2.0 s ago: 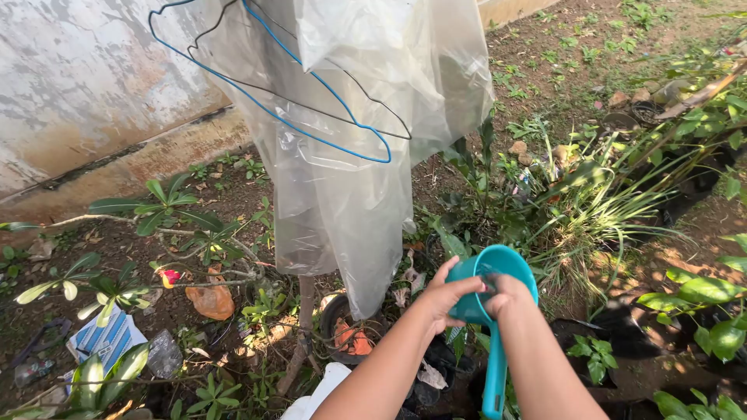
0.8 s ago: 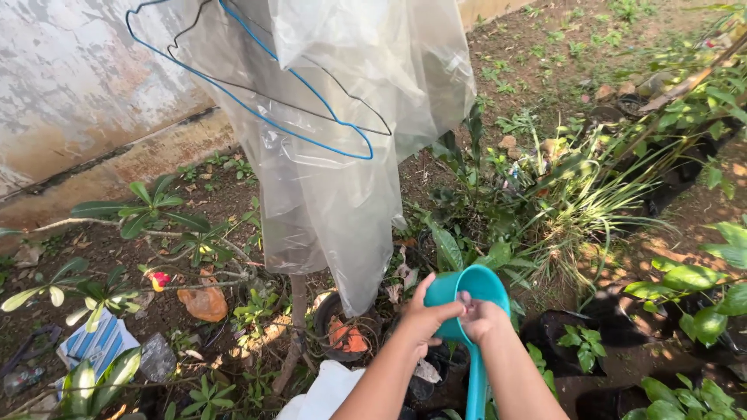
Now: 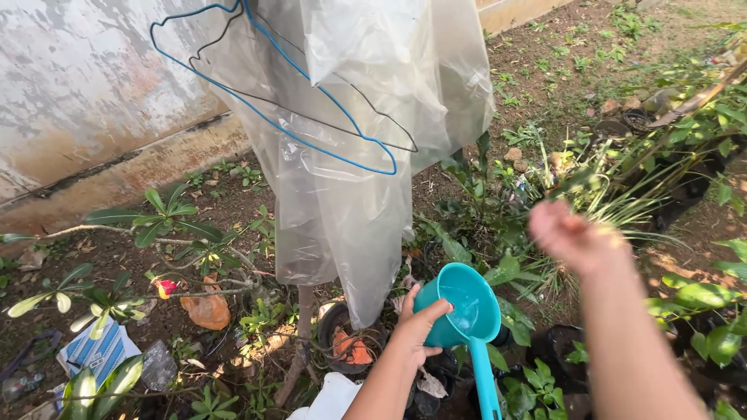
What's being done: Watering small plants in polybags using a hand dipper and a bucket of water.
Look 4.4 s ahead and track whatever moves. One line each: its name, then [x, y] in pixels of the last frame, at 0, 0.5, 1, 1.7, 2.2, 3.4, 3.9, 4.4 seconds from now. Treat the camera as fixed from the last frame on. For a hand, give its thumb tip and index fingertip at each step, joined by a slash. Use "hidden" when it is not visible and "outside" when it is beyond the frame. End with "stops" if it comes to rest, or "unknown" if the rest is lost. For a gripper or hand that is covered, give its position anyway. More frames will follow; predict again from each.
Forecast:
teal plastic water dipper: [461, 313] [467, 332] [465, 318] [477, 337] [462, 328] [460, 331] [456, 327] [462, 341]
left hand: [449, 307]/[415, 285] [464, 334]/[425, 304] [454, 315]/[418, 295] [473, 342]/[437, 303] [450, 324]/[416, 302] [448, 325]/[413, 309] [445, 325]/[411, 305] [465, 345]/[426, 313]
right hand: [564, 211]/[560, 204] [479, 320]/[473, 311] [598, 195]/[585, 182] [475, 324]/[465, 324] [589, 187]/[569, 182] [542, 200]/[531, 196] [542, 225]/[527, 221] [476, 319]/[467, 313]

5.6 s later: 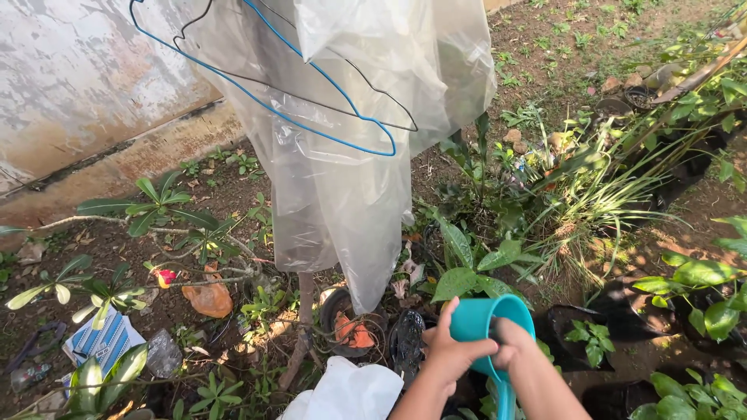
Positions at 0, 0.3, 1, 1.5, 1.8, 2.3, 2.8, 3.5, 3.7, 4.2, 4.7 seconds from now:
teal plastic water dipper: [491, 336] [482, 336] [476, 322] [479, 348] [466, 339] [466, 332] [480, 356] [473, 337] [497, 364] outside outside
left hand: [491, 345]/[450, 295] [473, 334]/[429, 310] [464, 321]/[426, 296] [482, 354]/[440, 320] [456, 334]/[417, 318] [455, 331]/[417, 308] [477, 371]/[439, 319] [456, 333]/[419, 307] [482, 363]/[437, 322] outside/[563, 388] outside
right hand: [481, 317]/[467, 315] [528, 251]/[522, 243] [553, 221]/[532, 217] [482, 316]/[473, 314] [561, 204]/[534, 215] [541, 240]/[533, 233] [476, 330]/[461, 329] [616, 295]/[606, 279] [637, 403]/[616, 382] outside/[678, 416] outside

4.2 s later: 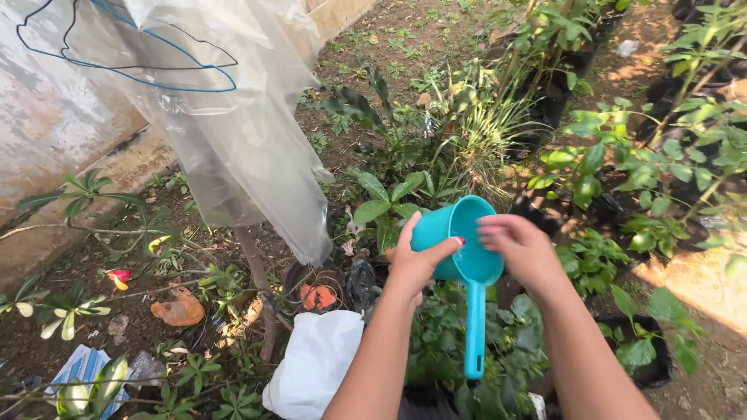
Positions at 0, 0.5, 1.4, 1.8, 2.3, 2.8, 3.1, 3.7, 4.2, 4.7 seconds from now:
teal plastic water dipper: [463, 249] [447, 299] [424, 366] [494, 363] [495, 367] [552, 389] [646, 405] [582, 348] [572, 356] outside
left hand: [459, 244]/[415, 214] [436, 289]/[398, 273] [402, 375]/[356, 340] [478, 367]/[429, 318] [484, 358]/[435, 326] [545, 385]/[482, 334] [648, 399]/[569, 328] [584, 335]/[510, 300] [572, 344]/[500, 305] outside/[668, 328]
right hand: [500, 223]/[493, 214] [443, 257]/[460, 270] [447, 325]/[434, 313] [455, 337]/[458, 341] [578, 348]/[560, 346] [659, 385]/[641, 375] [599, 361]/[595, 341] [628, 265]/[621, 277] [657, 277]/[650, 283] [682, 363]/[672, 344]

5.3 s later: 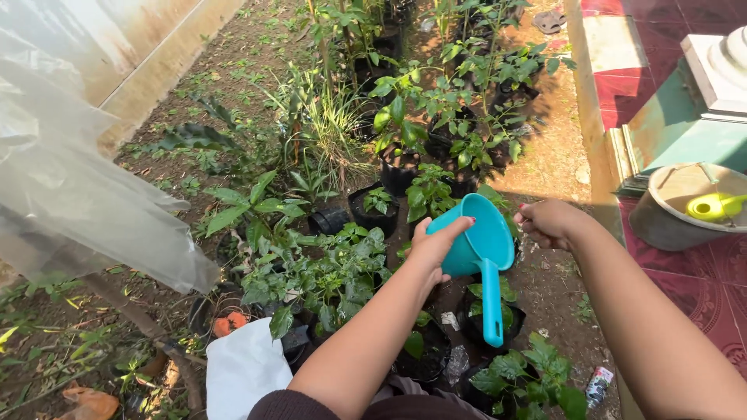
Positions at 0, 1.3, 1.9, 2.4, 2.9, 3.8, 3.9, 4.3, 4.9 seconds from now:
teal plastic water dipper: [475, 243] [560, 290] [527, 288] [577, 307] [581, 305] [521, 289] [517, 288] [523, 299] [588, 287]
left hand: [471, 221]/[424, 218] [569, 274]/[523, 243] [526, 263]/[483, 247] [582, 288]/[525, 259] [592, 290]/[525, 252] [534, 277]/[480, 245] [529, 277]/[476, 246] [534, 287]/[482, 253] [606, 326]/[575, 241]
right hand: [524, 209]/[518, 222] [552, 277]/[554, 289] [600, 303]/[589, 304] [645, 308]/[634, 300] [638, 309]/[630, 301] [574, 280]/[571, 293] [579, 288]/[567, 295] [590, 296]/[582, 302] [582, 309]/[573, 305]

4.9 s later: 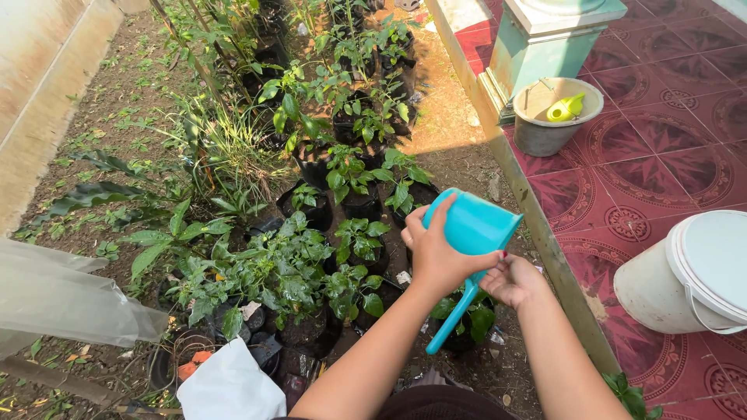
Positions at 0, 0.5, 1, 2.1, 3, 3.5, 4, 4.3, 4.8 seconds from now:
teal plastic water dipper: [473, 231] [520, 211] [487, 212] [657, 238] outside outside outside outside outside
white plastic bucket: [689, 274] [689, 274] [689, 274] [689, 274] [689, 274] [689, 274] [689, 274] [648, 249] [651, 252]
left hand: [496, 259]/[451, 195] [541, 250]/[511, 173] [509, 244]/[466, 178] [646, 233]/[572, 220] [709, 139]/[679, 144] [684, 127]/[677, 132] [686, 145]/[676, 148] [678, 175]/[653, 156] [663, 179]/[658, 181]
right hand: [500, 253]/[492, 252] [522, 229]/[506, 224] [522, 253]/[508, 250] outside/[711, 305] outside outside outside outside outside

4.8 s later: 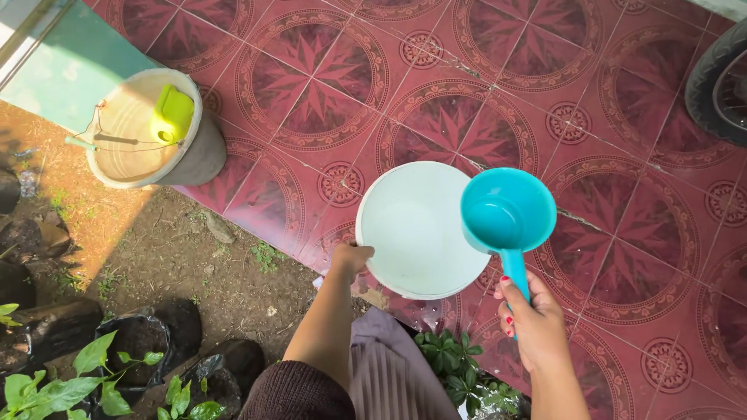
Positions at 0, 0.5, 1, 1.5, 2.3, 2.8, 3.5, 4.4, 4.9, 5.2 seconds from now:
teal plastic water dipper: [508, 217] [505, 220] [364, 255] [278, 266] [245, 268] [219, 272] [137, 302] [110, 312] [136, 296] [169, 281]
white plastic bucket: [423, 231] [364, 224] [185, 270] [78, 310] [31, 308] outside outside outside outside outside
left hand: [371, 249]/[370, 247] [342, 222]/[324, 231] [125, 247]/[92, 313] outside outside outside outside outside outside outside
right hand: [504, 282]/[503, 276] [498, 277]/[499, 270] [370, 311]/[371, 289] [281, 326]/[281, 305] [259, 334]/[258, 308] [243, 340]/[241, 309] [189, 354]/[180, 337] [176, 355]/[172, 341] [196, 339]/[189, 321] [223, 325]/[218, 311]

